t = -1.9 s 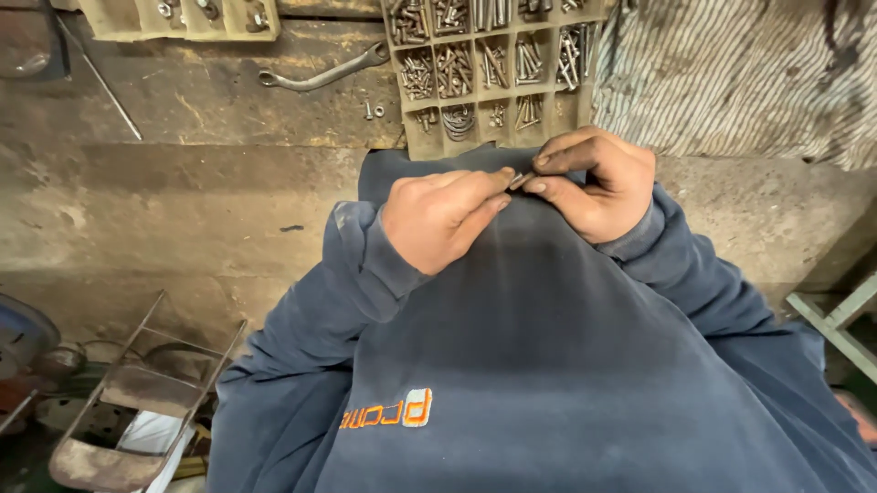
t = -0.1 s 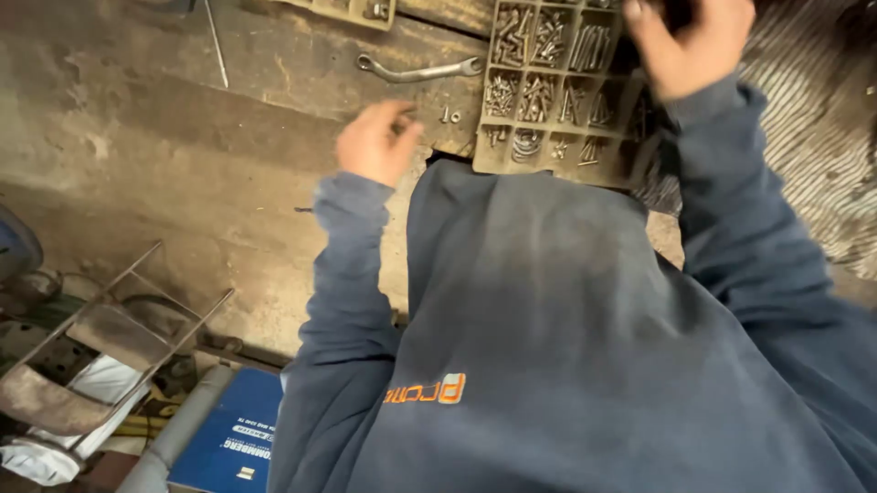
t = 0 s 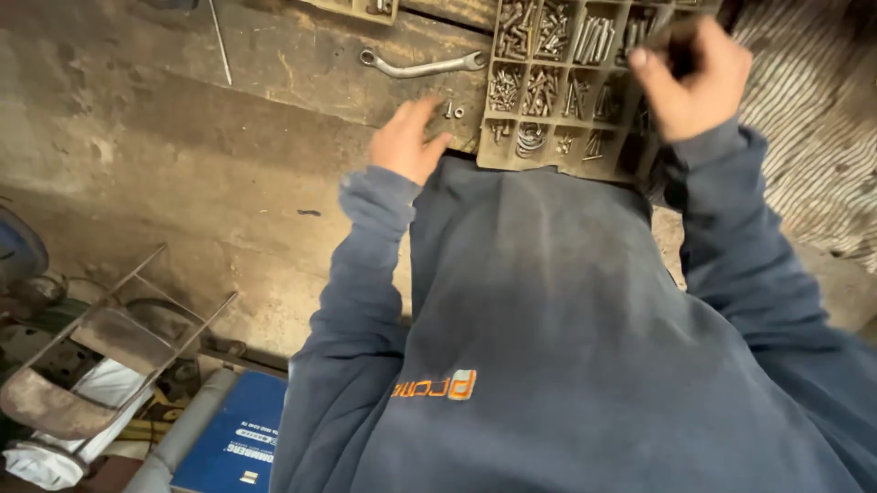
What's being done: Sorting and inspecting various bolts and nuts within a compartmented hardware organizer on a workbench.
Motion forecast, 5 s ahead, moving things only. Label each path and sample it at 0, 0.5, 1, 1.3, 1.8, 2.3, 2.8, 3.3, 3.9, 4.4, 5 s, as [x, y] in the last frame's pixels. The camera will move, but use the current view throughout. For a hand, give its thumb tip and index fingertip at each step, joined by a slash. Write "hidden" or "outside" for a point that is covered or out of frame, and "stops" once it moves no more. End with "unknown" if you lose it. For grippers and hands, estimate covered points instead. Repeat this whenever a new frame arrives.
short silver bolt: [448, 110] [461, 121] [536, 175] [541, 173] [499, 142] [505, 138] [506, 136] [509, 138] [541, 150] [546, 156] [632, 139]
short dark bolt: hidden hidden hidden hidden hidden hidden hidden [592, 107] [565, 144] [566, 154] hidden
left hand: [441, 132]/[434, 100] [470, 136]/[472, 119] [558, 190]/[562, 174] [550, 184]/[553, 171] [505, 162]/[509, 141] [506, 158]/[511, 137] [502, 151]/[512, 133] [510, 151]/[520, 134] [539, 171]/[543, 152] [544, 181]/[540, 165] [491, 137]/[494, 125]
right hand: [644, 59]/[661, 53] [581, 177]/[592, 166] [586, 202]/[595, 189] [584, 202]/[605, 183] [559, 57]/[586, 29] [582, 37]/[587, 21] [603, 79]/[604, 69] [603, 113]/[605, 92] [576, 147]/[582, 140] [574, 155]/[588, 145] [666, 136]/[662, 120]

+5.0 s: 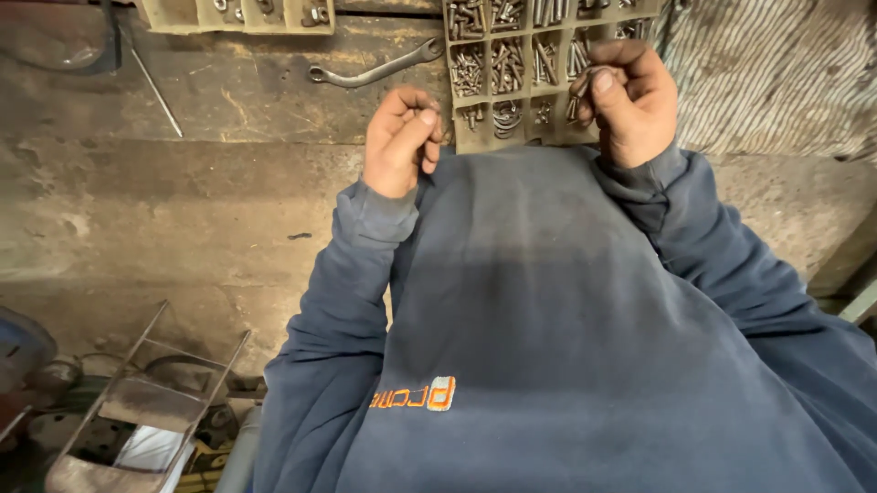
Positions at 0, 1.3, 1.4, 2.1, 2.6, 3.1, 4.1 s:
short silver bolt: [582, 88] [525, 48] [526, 48] [529, 36] [520, 80] [519, 86] [551, 66]
right hand: [603, 76]/[599, 60] [534, 54]/[538, 33] [536, 54]/[539, 33] [541, 43]/[545, 18] [535, 77]/[534, 60] [531, 82]/[531, 68] [555, 72]/[562, 59]

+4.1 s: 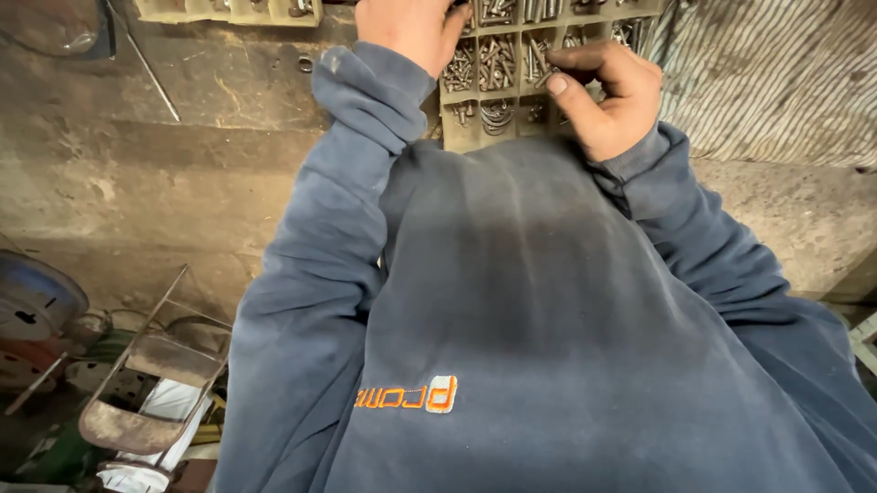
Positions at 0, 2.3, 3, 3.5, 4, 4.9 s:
short silver bolt: [551, 73] [400, 46] [380, 67] [388, 54] [405, 71] [425, 76]
left hand: [466, 7]/outside [381, 69]/outside [372, 81]/[372, 20] [382, 66]/[391, 30] [400, 85]/[413, 47] [423, 89]/[431, 64]

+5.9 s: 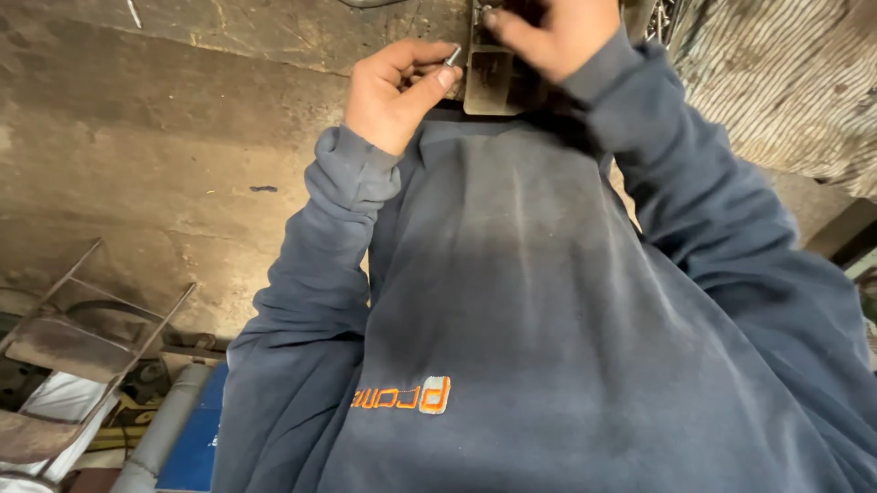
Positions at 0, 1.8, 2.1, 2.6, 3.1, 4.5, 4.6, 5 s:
short silver bolt: [451, 58] [374, 28] [398, 37] [483, 74] [543, 111] [498, 84] [505, 83] [539, 60]
left hand: [450, 75]/[453, 52] [378, 47]/[373, 24] [399, 51]/[393, 27] [478, 90]/[483, 71] [536, 112]/[538, 109] [489, 97]/[490, 78] [498, 95]/[499, 76] [534, 72]/[536, 51]

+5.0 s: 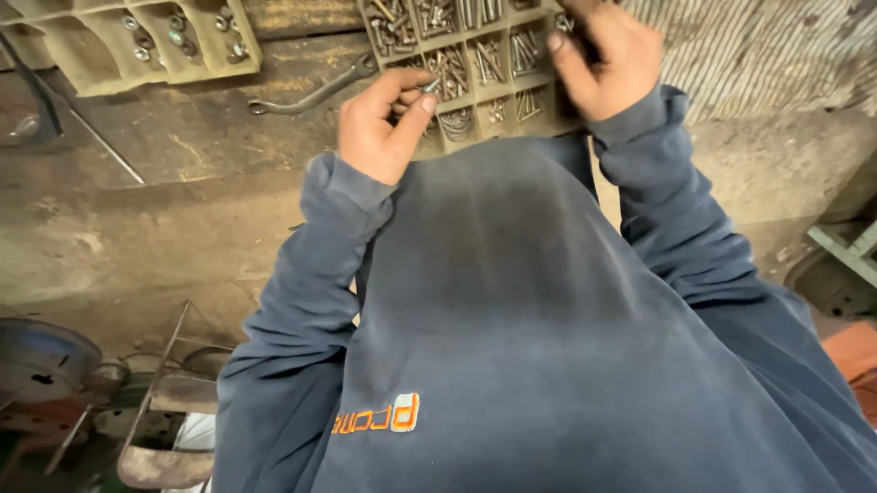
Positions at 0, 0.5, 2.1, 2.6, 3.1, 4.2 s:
short silver bolt: [432, 85] [472, 36] hidden hidden hidden [411, 86]
left hand: [429, 98]/[427, 76] [461, 44]/[464, 21] [402, 24]/[410, 38] [402, 23]/[412, 39] unknown
right hand: [563, 41]/[566, 2] [534, 45]/[535, 26] [569, 55]/[564, 59] [533, 69]/[538, 60] [519, 52]/[535, 29] [516, 92]/[553, 96]

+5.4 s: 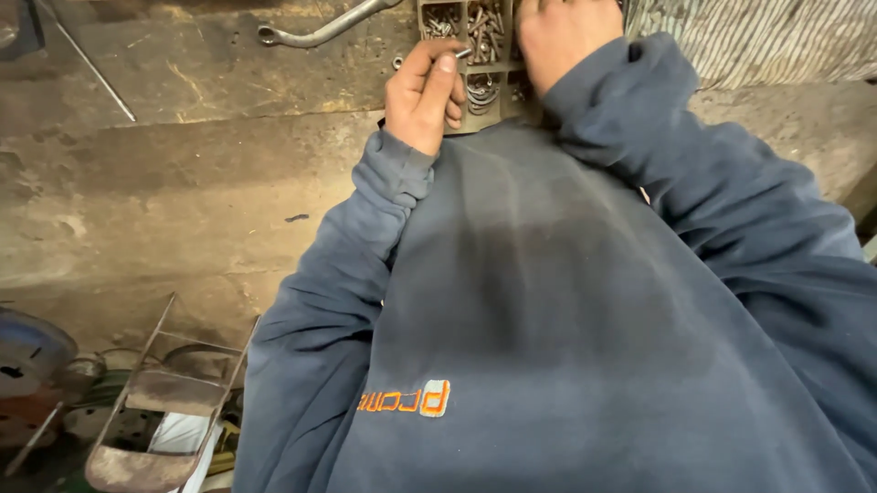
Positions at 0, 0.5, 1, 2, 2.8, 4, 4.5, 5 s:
short silver bolt: [460, 53] [466, 55] [468, 58] [532, 114] [457, 100] [446, 91] stops
thin silver bolt: hidden hidden hidden [544, 110] [541, 32] hidden hidden hidden
left hand: [447, 59]/[462, 49] [453, 61]/[469, 53] [458, 68]/[470, 55] [521, 128]/[528, 110] [451, 114]/[454, 95] [438, 103]/[446, 87] [442, 102]/[450, 86] [434, 104]/[441, 86]

